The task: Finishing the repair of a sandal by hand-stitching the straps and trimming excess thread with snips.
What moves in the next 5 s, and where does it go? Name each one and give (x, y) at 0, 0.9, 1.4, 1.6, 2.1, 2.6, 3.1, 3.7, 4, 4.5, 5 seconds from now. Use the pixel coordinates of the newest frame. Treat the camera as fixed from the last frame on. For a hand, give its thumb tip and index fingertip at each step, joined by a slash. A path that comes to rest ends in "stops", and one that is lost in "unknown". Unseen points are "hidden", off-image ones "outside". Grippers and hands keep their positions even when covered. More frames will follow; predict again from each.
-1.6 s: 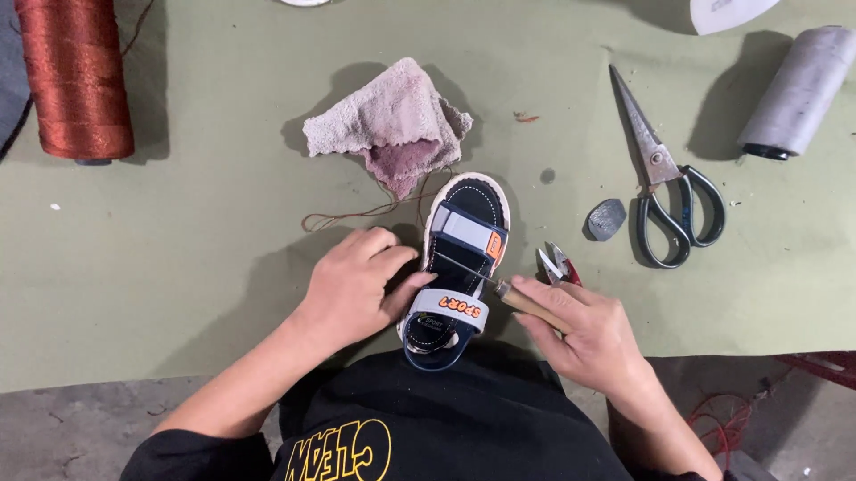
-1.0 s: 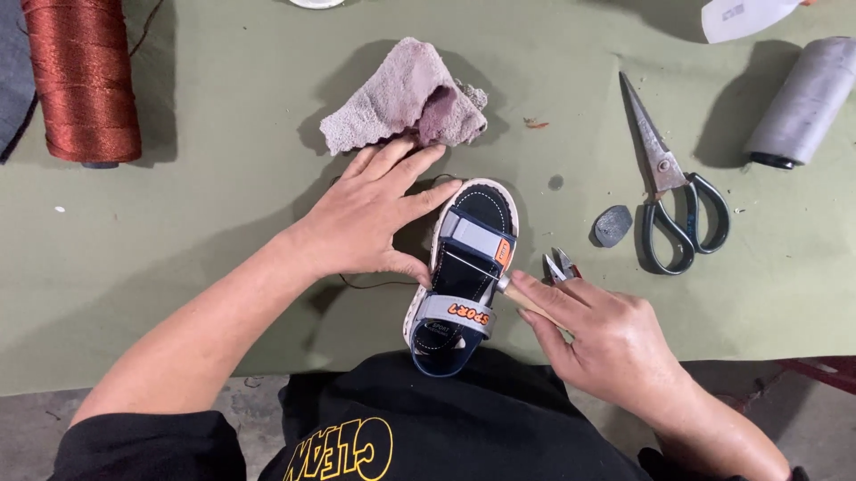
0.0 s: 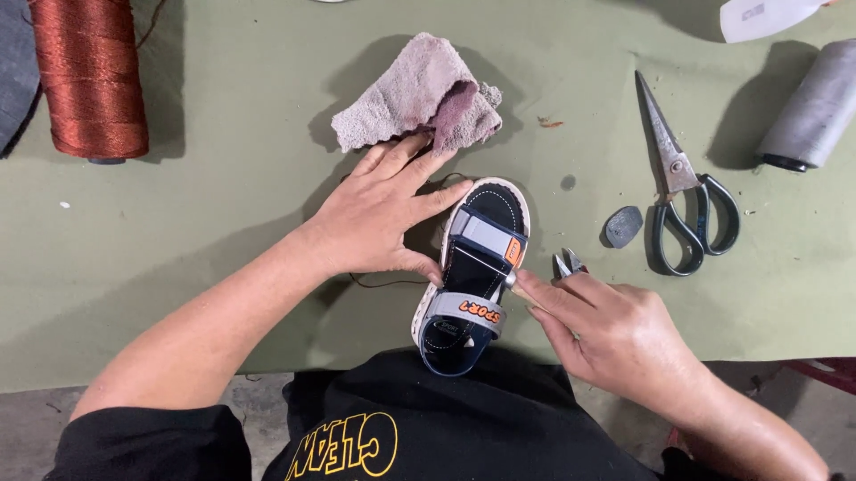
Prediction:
navy and grey child's sandal: (472, 275) (467, 276) (473, 277) (479, 281) (470, 293) (460, 294) (461, 295) (456, 304) (453, 315) (451, 331) (448, 312)
wooden-handled stitching awl: (522, 286) (504, 274) (513, 280) (526, 287) (518, 299) (509, 301) (510, 302) (501, 305) (498, 317) (492, 342) (499, 322)
length of brown thread: (377, 283) (377, 283) (377, 283) (372, 255) (359, 184) (358, 178) (360, 175) (356, 188) stops
left hand: (440, 284)/(471, 182) (440, 284)/(470, 182) (439, 286)/(448, 193) (436, 265)/(439, 204) (417, 261)/(423, 248) (437, 235)/(440, 238) (424, 220)/(426, 220) (460, 301)/(470, 247) (474, 331)/(496, 304) (457, 345)/(476, 296) (421, 271)/(456, 254)
right hand: (540, 307)/(523, 277) (527, 298)/(494, 271) (521, 293)/(505, 265) (526, 302)/(518, 273) (520, 313)/(513, 285) (513, 317)/(506, 287) (512, 320)/(513, 285) (503, 324)/(506, 313) (496, 336)/(500, 321) (496, 361)/(495, 357) (496, 343)/(492, 322)

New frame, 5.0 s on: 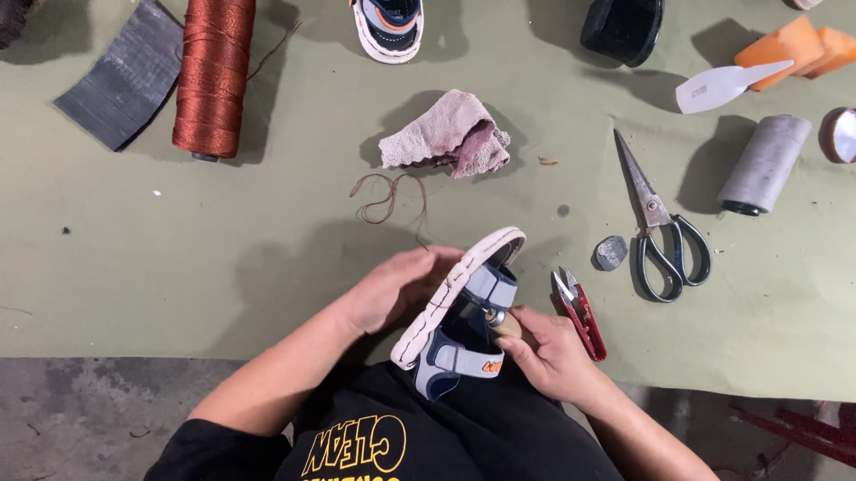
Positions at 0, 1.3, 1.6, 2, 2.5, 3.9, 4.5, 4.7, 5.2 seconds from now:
navy and grey child's sandal: (460, 313) (495, 285) (483, 290) (474, 289) (473, 288) (471, 288) (454, 291) (448, 294) (446, 306)
wooden-handled stitching awl: (504, 323) (518, 292) (508, 293) (510, 291) (512, 290) (509, 295) (500, 296) (494, 299) (485, 314)
length of brown thread: (393, 200) (359, 182) (366, 181) (379, 181) (387, 185) (387, 187) (385, 193) stops
left hand: (442, 266)/(470, 260) (408, 213)/(416, 217) (431, 223)/(429, 229) (427, 202)/(419, 209) (424, 250)/(440, 236) (428, 248)/(435, 255) (428, 254)/(439, 214) (466, 298)/(466, 247) (441, 309)/(454, 258)
right hand: (502, 338)/(498, 326) (521, 303)/(522, 302) (515, 304)/(512, 295) (513, 308)/(517, 285) (512, 309)/(519, 283) (507, 311)/(514, 284) (498, 310)/(501, 294) (492, 315)/(495, 294) (486, 332)/(489, 309)

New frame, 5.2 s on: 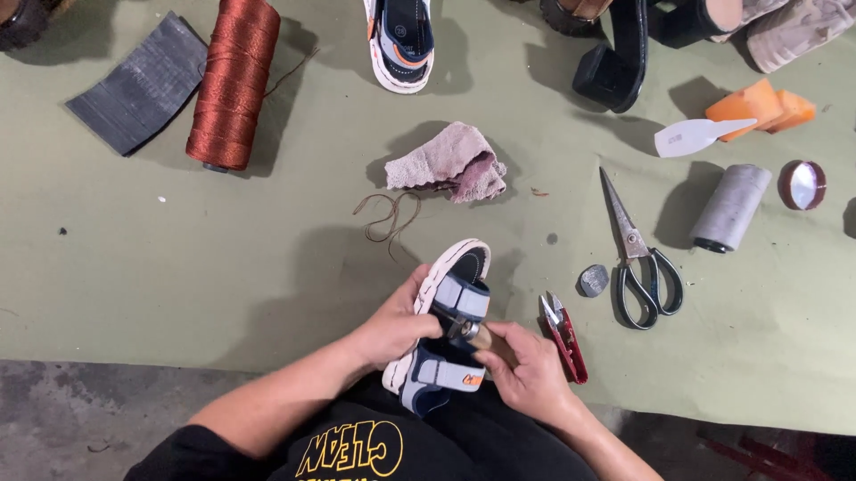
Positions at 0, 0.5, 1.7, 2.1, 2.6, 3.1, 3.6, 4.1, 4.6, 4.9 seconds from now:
navy and grey child's sandal: (441, 326) (439, 337) (439, 312) (436, 312) (436, 310) (444, 304) (441, 302) (446, 304) (461, 304) (462, 308)
wooden-handled stitching awl: (479, 335) (480, 358) (502, 331) (493, 325) (486, 318) (480, 311) (479, 309) (475, 307) (509, 315) (505, 314)
left hand: (437, 329)/(451, 280) (434, 343)/(443, 296) (440, 308)/(438, 274) (440, 307)/(438, 275) (442, 308)/(432, 261) (399, 298)/(417, 244) (402, 317)/(422, 241) (411, 318)/(435, 247) (449, 342)/(438, 254) (456, 354)/(436, 264)
right hand: (480, 354)/(482, 331) (486, 374)/(471, 355) (506, 349)/(500, 311) (496, 340)/(490, 306) (492, 336)/(482, 310) (485, 327)/(476, 303) (482, 326)/(473, 297) (482, 324)/(473, 299) (516, 332)/(509, 296) (511, 331)/(503, 293)

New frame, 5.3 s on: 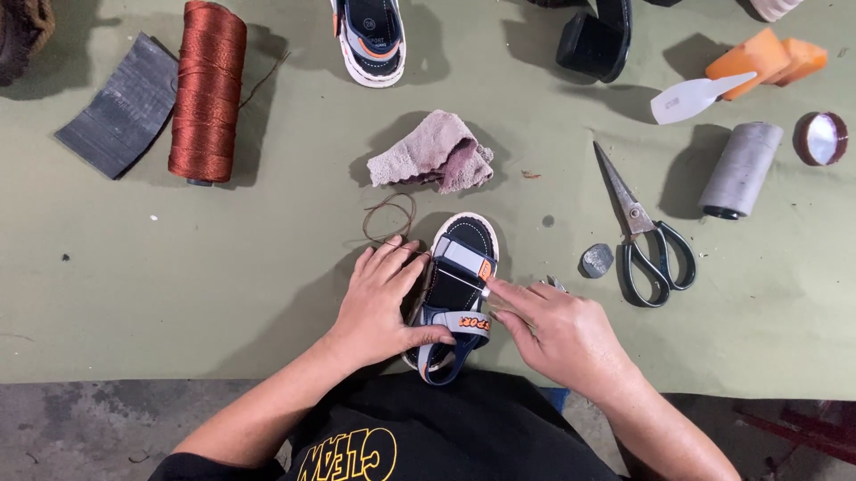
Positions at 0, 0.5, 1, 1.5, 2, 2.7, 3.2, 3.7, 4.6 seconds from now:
navy and grey child's sandal: (452, 297) (450, 294) (444, 291) (447, 303) (445, 322) (445, 312) (437, 310) (439, 311) (441, 319)
wooden-handled stitching awl: (494, 297) (484, 289) (467, 288) (488, 303) (492, 317) (482, 309) (477, 309) (479, 311) (473, 319)
left hand: (451, 342)/(427, 255) (453, 344)/(431, 253) (449, 337)/(424, 253) (431, 313)/(422, 257) (428, 326)/(442, 245) (440, 313)/(454, 237) (428, 254)/(424, 255) (416, 244)/(408, 254) (442, 318)/(465, 292)
right hand: (503, 313)/(488, 276) (486, 303)/(478, 278) (480, 300)/(461, 276) (493, 318)/(476, 291) (497, 334)/(491, 308) (479, 320)/(477, 298) (480, 324)/(477, 297) (480, 327)/(478, 299) (482, 335)/(472, 301)

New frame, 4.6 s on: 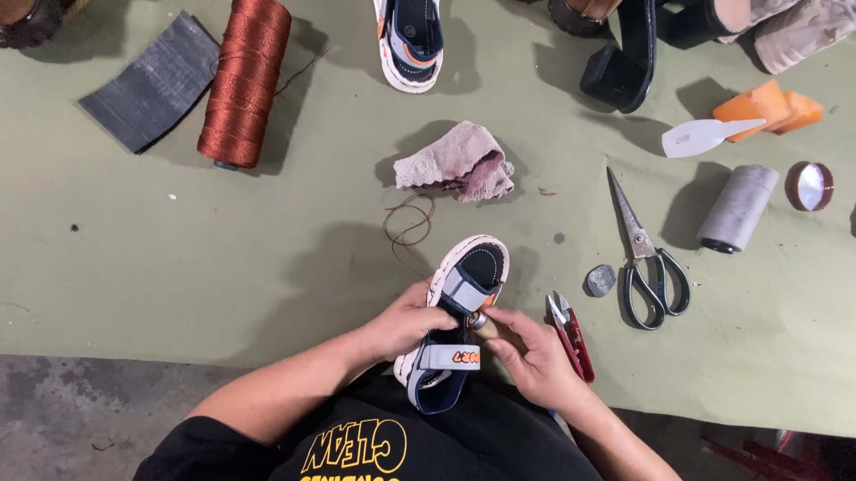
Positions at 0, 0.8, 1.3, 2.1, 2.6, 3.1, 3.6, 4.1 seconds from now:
navy and grey child's sandal: (452, 323) (459, 321) (459, 319) (448, 322) (448, 325) (444, 312) (458, 299) (463, 303)
wooden-handled stitching awl: (484, 326) (496, 332) (499, 330) (483, 332) (483, 339) (506, 353) (517, 328) (512, 323)
length of brown thread: (409, 223) (409, 223) (410, 223) (431, 219) (431, 219) (431, 219) (431, 219) (438, 225)
left hand: (454, 322)/(477, 299) (451, 318)/(466, 284) (444, 267)/(438, 281) (470, 246)/(497, 230) (476, 285)/(501, 271) (462, 274)/(496, 254) (447, 288)/(424, 243) (461, 282)/(456, 269)
right hand: (492, 342)/(484, 309) (502, 350)/(498, 318) (500, 348)/(497, 316) (489, 352)/(485, 321) (489, 359)/(485, 325) (513, 371)/(503, 340) (517, 347)/(520, 312) (513, 341)/(510, 306)

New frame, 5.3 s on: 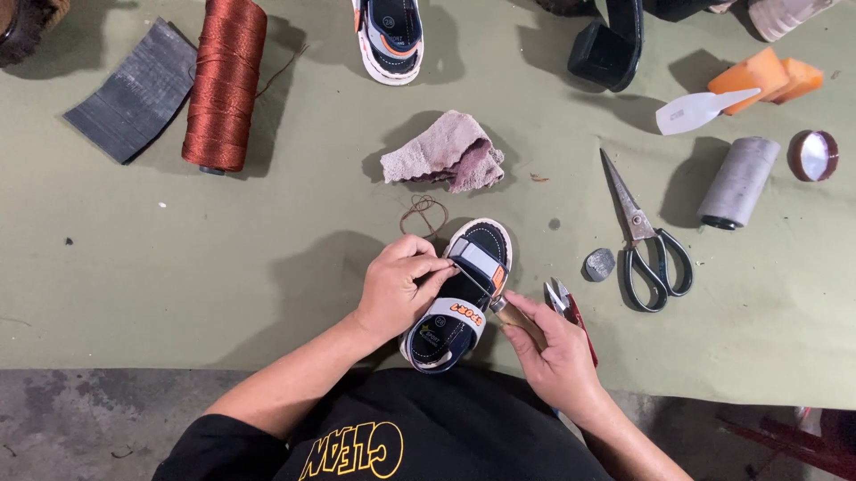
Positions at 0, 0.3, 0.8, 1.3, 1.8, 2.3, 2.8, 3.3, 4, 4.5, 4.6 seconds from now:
left hand: (452, 268)/(451, 262) (450, 266)/(450, 264) (451, 277)/(444, 282) (446, 275)/(440, 274) (433, 262)/(434, 261) (432, 271)/(432, 266) (420, 273)/(428, 264) (407, 270)/(414, 266) (405, 260)/(403, 273) (421, 280)/(419, 288) (423, 276)/(423, 284)

